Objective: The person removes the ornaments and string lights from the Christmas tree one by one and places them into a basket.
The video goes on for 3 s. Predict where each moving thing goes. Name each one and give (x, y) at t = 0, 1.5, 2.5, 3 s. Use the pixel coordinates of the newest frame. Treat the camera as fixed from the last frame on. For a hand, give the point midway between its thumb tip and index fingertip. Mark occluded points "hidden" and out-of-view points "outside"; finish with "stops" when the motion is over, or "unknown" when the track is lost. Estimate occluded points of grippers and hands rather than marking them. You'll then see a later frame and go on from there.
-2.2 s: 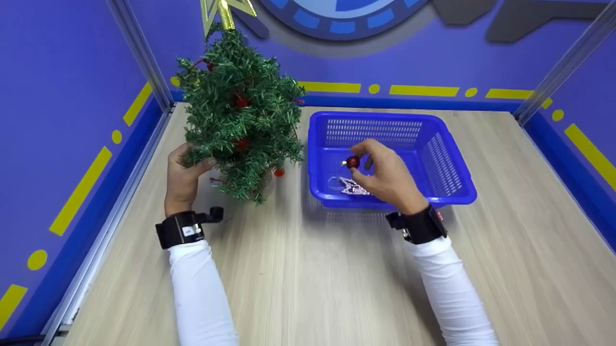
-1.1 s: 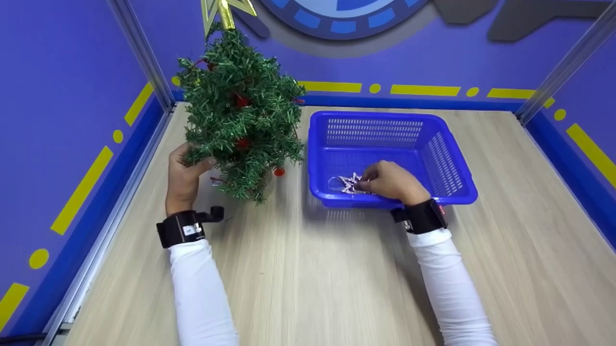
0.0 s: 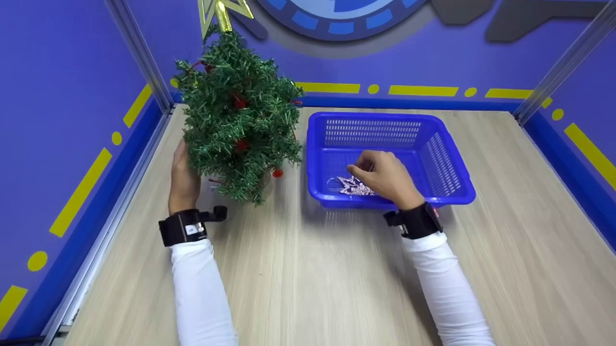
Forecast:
gold star tree topper: (218, 6) (218, 6) (218, 6) outside
left hand: (199, 133) (180, 131) (191, 140) (190, 141)
right hand: (355, 175) (341, 155) (267, 37) (238, 22)

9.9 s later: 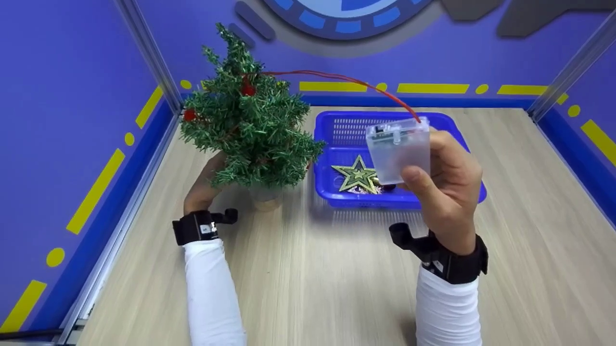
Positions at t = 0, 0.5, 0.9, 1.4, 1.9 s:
red string lights with clear battery box: (398, 151) (387, 149) (378, 149) (411, 143) hidden
left hand: (244, 162) (214, 139) (212, 133) (221, 139) unknown
right hand: (408, 159) (399, 157) (391, 158) (418, 152) unknown

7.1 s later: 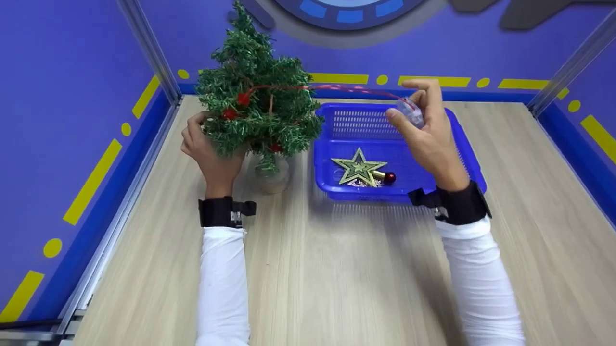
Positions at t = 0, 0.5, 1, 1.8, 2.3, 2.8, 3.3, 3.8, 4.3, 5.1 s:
red string lights with clear battery box: (410, 113) (408, 146) (405, 159) (407, 164) (403, 167) (400, 168) (406, 169) (402, 170) (393, 166) (412, 150)
left hand: (234, 125) (233, 124) (236, 125) (221, 130) (220, 129) (212, 125) (225, 130) (226, 140) (224, 135) (229, 137)
right hand: (397, 106) (397, 125) (389, 138) (396, 123) (387, 126) (383, 125) (396, 123) (392, 119) (382, 111) (398, 92)

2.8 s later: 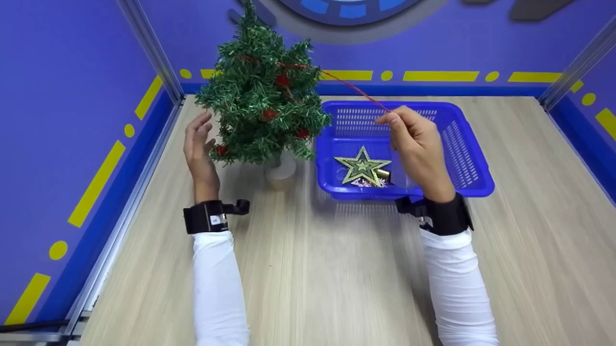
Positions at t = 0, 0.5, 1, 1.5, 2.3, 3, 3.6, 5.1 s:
red string lights with clear battery box: (403, 168) (408, 170) (405, 170) (396, 166) (415, 151) (415, 177) (416, 169) (418, 176)
left hand: (212, 126) (226, 131) (226, 142) (225, 136) (230, 138) (227, 144) (235, 145) (232, 152)
right hand: (386, 125) (398, 123) (394, 118) (384, 109) (399, 91) (396, 124) (408, 113) (405, 135)

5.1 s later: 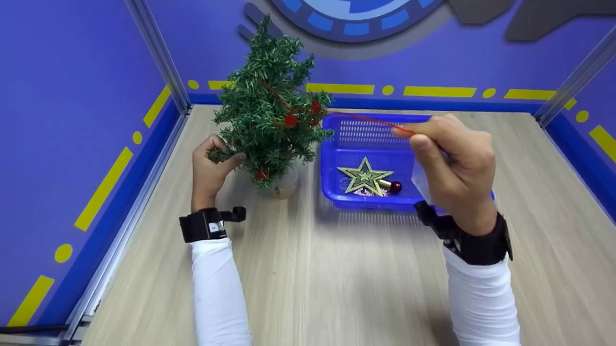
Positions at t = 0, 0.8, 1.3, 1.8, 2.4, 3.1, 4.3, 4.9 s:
red string lights with clear battery box: (423, 178) (390, 192) (382, 196) (396, 193) (400, 182) (389, 188) stops
left hand: (239, 158) (243, 155) (222, 125) (250, 133) (252, 134) (247, 141) (254, 145) (250, 146)
right hand: (410, 140) (385, 156) (381, 158) (404, 153) (410, 129) (393, 137) (396, 144) (383, 148)

